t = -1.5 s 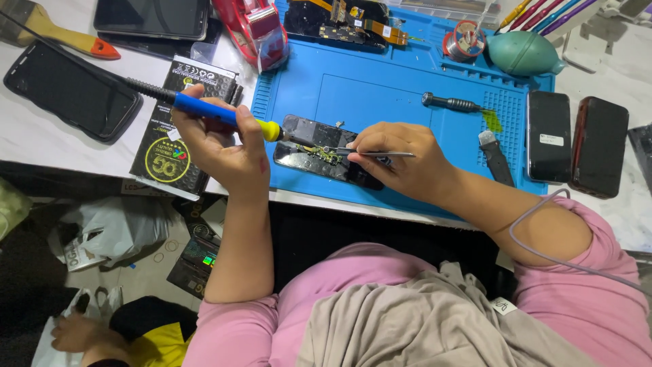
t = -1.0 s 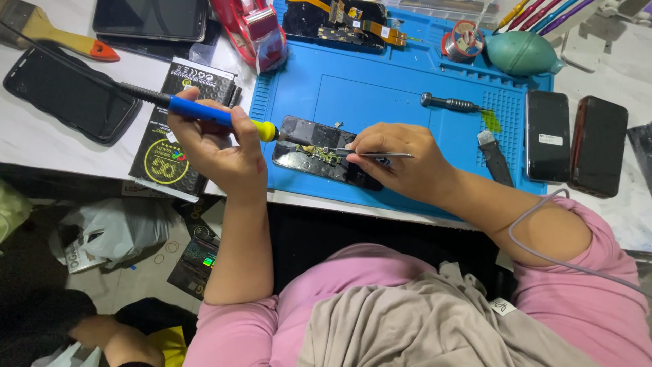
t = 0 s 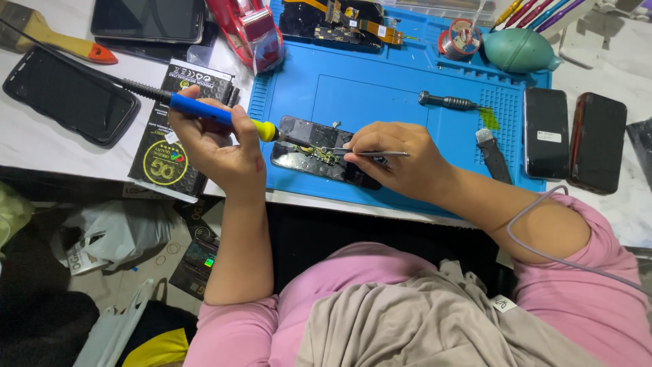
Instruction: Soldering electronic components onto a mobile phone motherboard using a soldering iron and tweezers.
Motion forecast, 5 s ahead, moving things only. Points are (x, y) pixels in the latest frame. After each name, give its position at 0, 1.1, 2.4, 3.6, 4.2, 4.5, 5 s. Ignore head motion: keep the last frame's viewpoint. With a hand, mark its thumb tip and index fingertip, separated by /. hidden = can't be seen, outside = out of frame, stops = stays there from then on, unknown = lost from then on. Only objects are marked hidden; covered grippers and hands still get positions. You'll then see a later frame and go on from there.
metal tweezers: (371, 153) (369, 154) (366, 153) (368, 178) (382, 157) (394, 144) (376, 158)
small green circuit board: (320, 154) (320, 154) (318, 150) (313, 150) (331, 137) (333, 131) (328, 145)
right hand: (348, 150)/(355, 155) (348, 150)/(358, 155) (349, 149)/(356, 156) (340, 176)/(349, 174) (357, 152)/(361, 154) (366, 137)/(370, 140) (348, 150)/(352, 152)

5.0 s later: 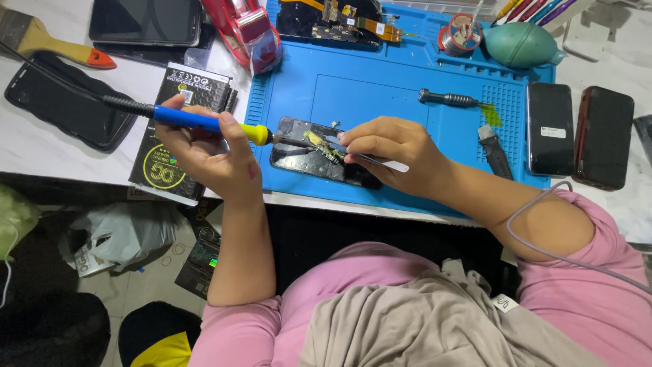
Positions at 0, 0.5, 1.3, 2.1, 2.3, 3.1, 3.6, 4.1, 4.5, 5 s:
blue and yellow soldering iron: (200, 122) (204, 118) (202, 119) (214, 114) stops
left hand: (228, 114)/(180, 101) (232, 110)/(182, 96) (229, 112)/(180, 98) (240, 108)/(195, 92) stops
right hand: (344, 152)/(349, 153) (350, 160)/(352, 161) (345, 167)/(352, 166) (356, 149)/(357, 154) (356, 154)/(359, 158) (359, 152)/(357, 153) (360, 149)/(356, 152) (358, 150)/(356, 153) stops

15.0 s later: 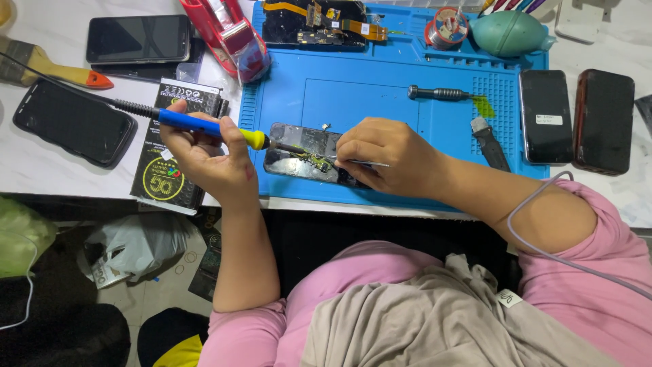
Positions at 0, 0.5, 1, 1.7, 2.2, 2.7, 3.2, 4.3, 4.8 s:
metal tweezers: (358, 161) (360, 167) (354, 159) (361, 149) (358, 156) (364, 167) (372, 144) (366, 139) (366, 130)
right hand: (339, 157)/(336, 163) (338, 159)/(334, 165) (334, 158)/(334, 160) (337, 149)/(339, 151) (336, 155)/(337, 158) (338, 169)/(340, 169) (348, 141)/(346, 144) (343, 138)/(341, 142) (343, 135)/(345, 140)

